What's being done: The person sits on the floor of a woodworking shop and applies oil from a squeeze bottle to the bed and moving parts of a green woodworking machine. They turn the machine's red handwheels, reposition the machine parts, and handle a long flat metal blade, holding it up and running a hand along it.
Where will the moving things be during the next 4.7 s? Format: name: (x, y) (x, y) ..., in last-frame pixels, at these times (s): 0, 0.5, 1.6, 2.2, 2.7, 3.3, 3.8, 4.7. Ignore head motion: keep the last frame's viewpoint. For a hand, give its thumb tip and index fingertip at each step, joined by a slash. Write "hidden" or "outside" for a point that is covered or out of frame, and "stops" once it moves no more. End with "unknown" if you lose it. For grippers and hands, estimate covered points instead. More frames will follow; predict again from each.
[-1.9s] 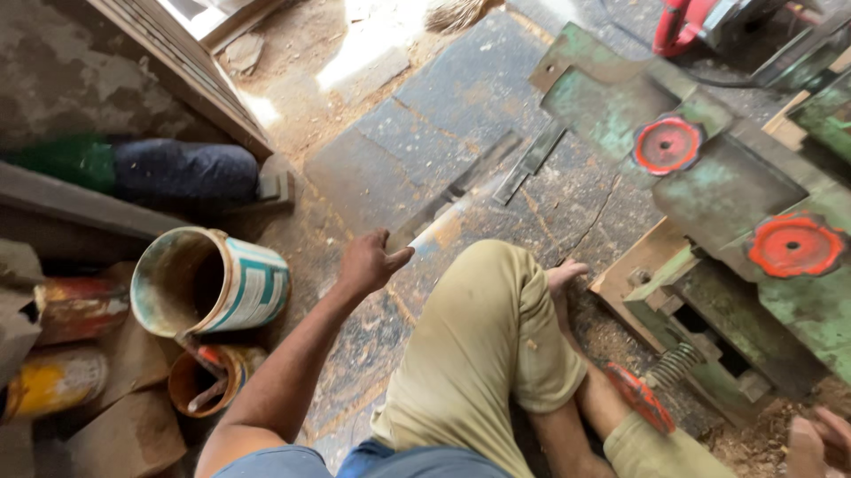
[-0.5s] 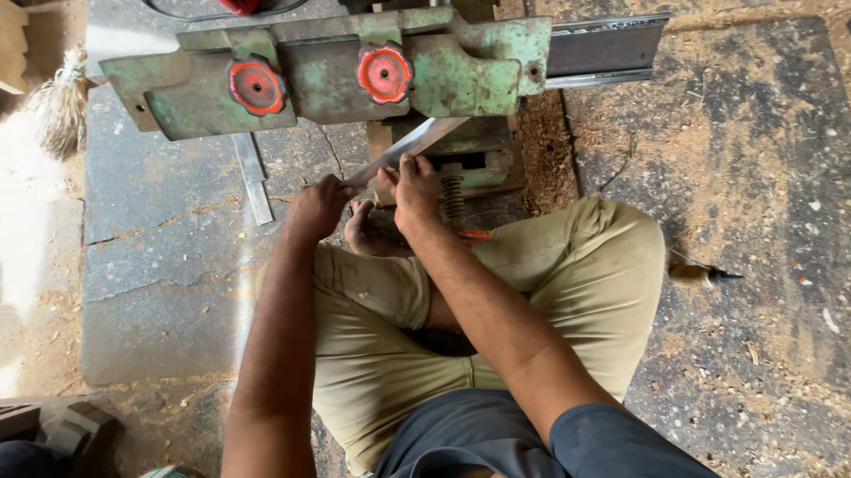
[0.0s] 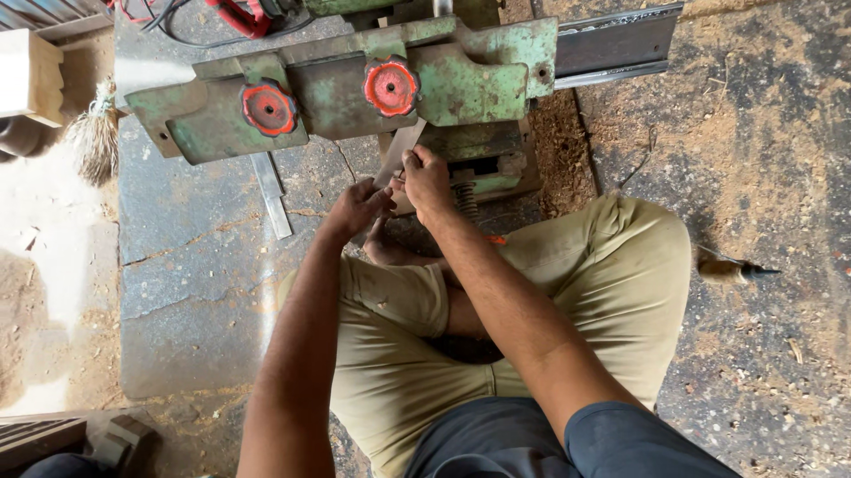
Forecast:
left hand: (394, 186)/(392, 193) (389, 181)/(385, 196) (387, 189)/(379, 199) (387, 192)/(378, 202) (382, 199)/(375, 211) (392, 197)/(380, 201) (391, 184)/(381, 192) (382, 206)/(372, 209)
right hand: (401, 141)/(392, 143) (442, 168)/(451, 131) (454, 134)/(449, 101) (445, 47)/outside (428, 41)/outside (465, 37)/outside (451, 46)/(418, 7) (456, 60)/(427, 34)

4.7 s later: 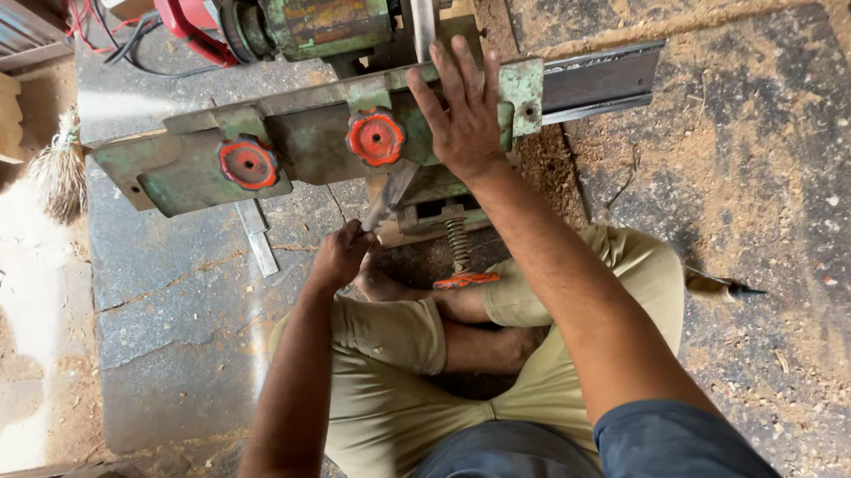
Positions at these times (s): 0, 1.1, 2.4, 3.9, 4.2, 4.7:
long flat steel blade: (384, 202) (250, 335) (259, 303) stops
green sliding blade carriage: (319, 143) (322, 137) (361, 131) (402, 121) (370, 132) (359, 130)
red scalloped clamp knob: (376, 137) (376, 137) (376, 137) (356, 139) (359, 132) (374, 130)
left hand: (373, 235)/(363, 237) (255, 354)/(250, 357) (426, 195)/(408, 148) (319, 120)/(317, 131) (361, 121)/(339, 130) (352, 109)/(348, 121)
right hand: (443, 89)/(413, 69) (454, 179)/(445, 150) (468, 216)/(464, 188) (479, 172)/(482, 160) (472, 174)/(471, 179) (457, 164)/(454, 178)

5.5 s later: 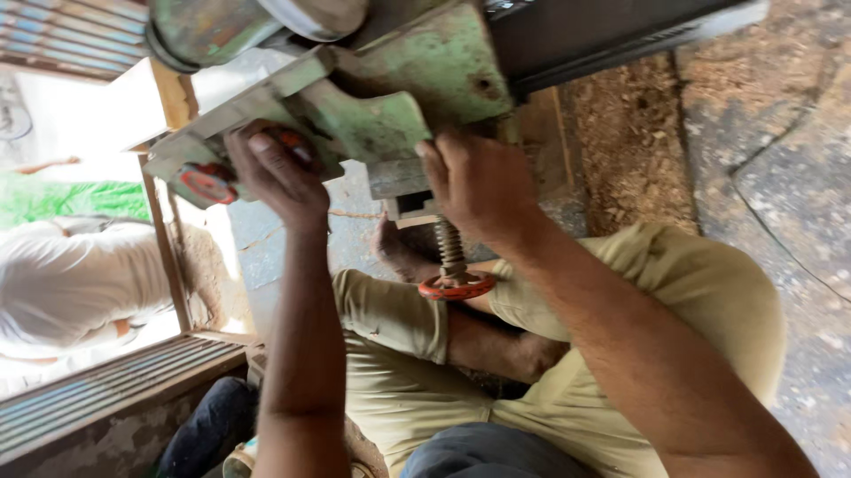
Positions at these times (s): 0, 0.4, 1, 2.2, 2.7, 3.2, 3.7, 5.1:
green sliding blade carriage: (332, 119) (341, 107) (349, 96) (329, 116) (329, 111) (329, 113) (326, 110) (371, 66)
left hand: (255, 138)/(277, 131) (270, 122)/(287, 112) (294, 126)/(268, 103) (228, 181)/(188, 177) (280, 168)/(255, 135) (324, 190)/(312, 184) (365, 118)/(388, 115) (484, 117)/(492, 114)
right hand: (422, 150)/(446, 166) (449, 123)/(460, 136) (455, 115)/(473, 132) (441, 150)/(464, 161) (436, 136)/(467, 155) (435, 131)/(476, 163) (444, 110)/(463, 147) unknown

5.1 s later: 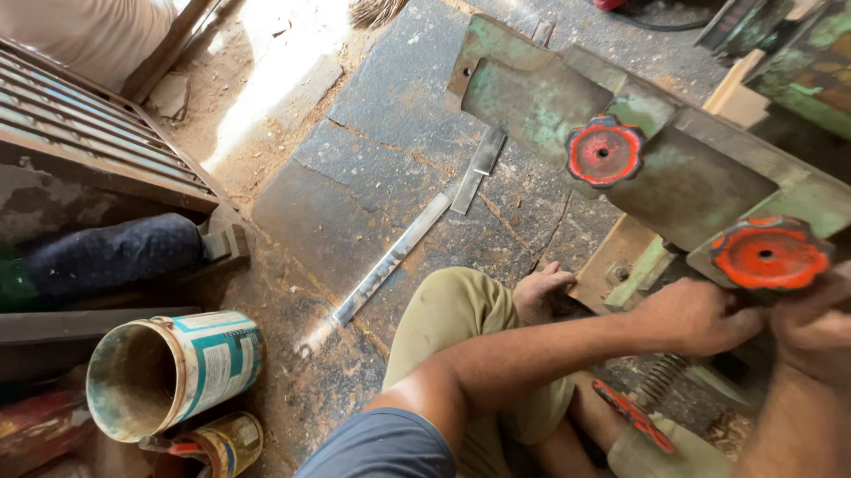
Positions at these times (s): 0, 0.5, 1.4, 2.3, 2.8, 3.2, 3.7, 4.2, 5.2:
green sliding blade carriage: (691, 179) (696, 182) (692, 176) (704, 176) (705, 176) (704, 180) (703, 176) (697, 189) (754, 208)
red scalloped clamp knob: (604, 153) (604, 153) (611, 145) (614, 148) (614, 148) (614, 146) (613, 147) (608, 153) (652, 173)
red scalloped clamp knob: (770, 255) (770, 255) (765, 250) (775, 246) (774, 246) (774, 247) (773, 245) (768, 258) (834, 286)
left hand: (771, 334)/(752, 323) (584, 100)/(557, 81) (621, 136)/(596, 108) (616, 151)/(614, 118) (616, 151)/(613, 117) (616, 153)/(614, 117) (615, 152)/(613, 117) (602, 157)/(595, 117) (655, 191)/(645, 138)

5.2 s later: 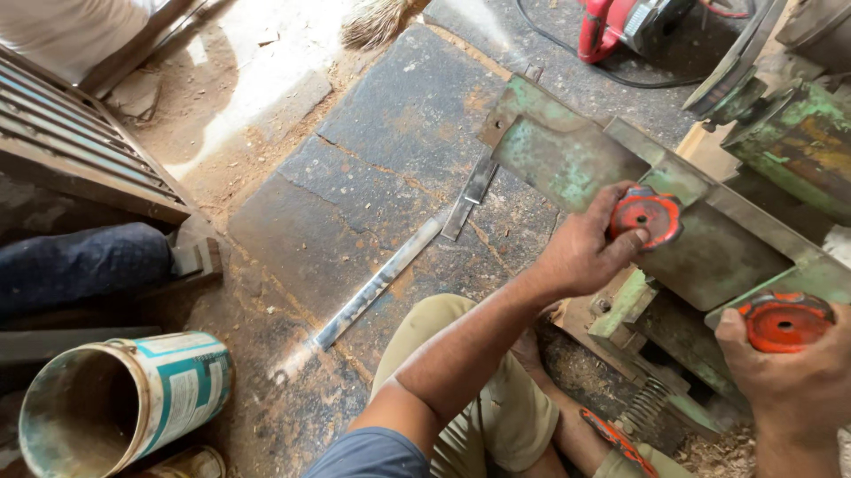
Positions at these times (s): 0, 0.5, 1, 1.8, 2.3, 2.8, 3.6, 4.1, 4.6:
green sliding blade carriage: (718, 252) (744, 275) (726, 256) (806, 321) (806, 311) (796, 305) (804, 308) (799, 314) (795, 313)
red scalloped clamp knob: (644, 219) (667, 236) (655, 230) (729, 288) (725, 283) (731, 285) stops
red scalloped clamp knob: (785, 324) (820, 345) (793, 324) outside outside outside outside outside outside
left hand: (642, 234)/(631, 185) (669, 258)/(647, 201) (649, 243)/(648, 197) (701, 316)/(707, 237) (608, 204)/(638, 172) (728, 312)/(745, 269) (725, 311)/(732, 255) (723, 308)/(730, 257) (723, 306)/(739, 261)
right hand: (732, 331)/(795, 334) (776, 339)/outside (763, 329)/(788, 323) (821, 385)/outside (833, 384)/outside (836, 363)/outside (835, 361)/outside (843, 366)/outside (833, 352)/outside

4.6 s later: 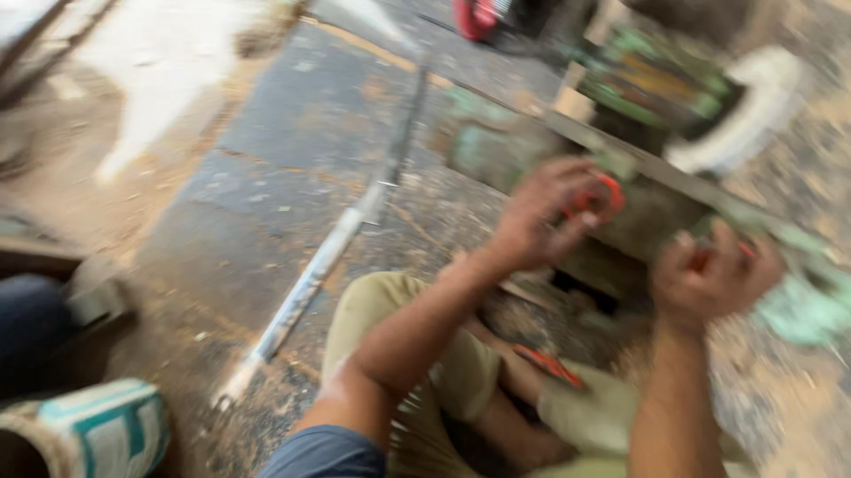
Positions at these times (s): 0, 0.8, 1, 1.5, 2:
green sliding blade carriage: (652, 212) (671, 243) (717, 260) (781, 285) (781, 278)
red scalloped clamp knob: (592, 199) (639, 223) (673, 249) (747, 274) (722, 267)
red scalloped clamp knob: (721, 255) (707, 280) (772, 310) outside outside
left hand: (595, 218)/(596, 176) (652, 247)/(639, 209) (704, 279)/(691, 236) (784, 315)/(776, 268) (743, 280)/(761, 250)
right hand: (690, 240)/(716, 229) (673, 267)/(700, 259) (731, 289)/(766, 279) outside (844, 303)/outside

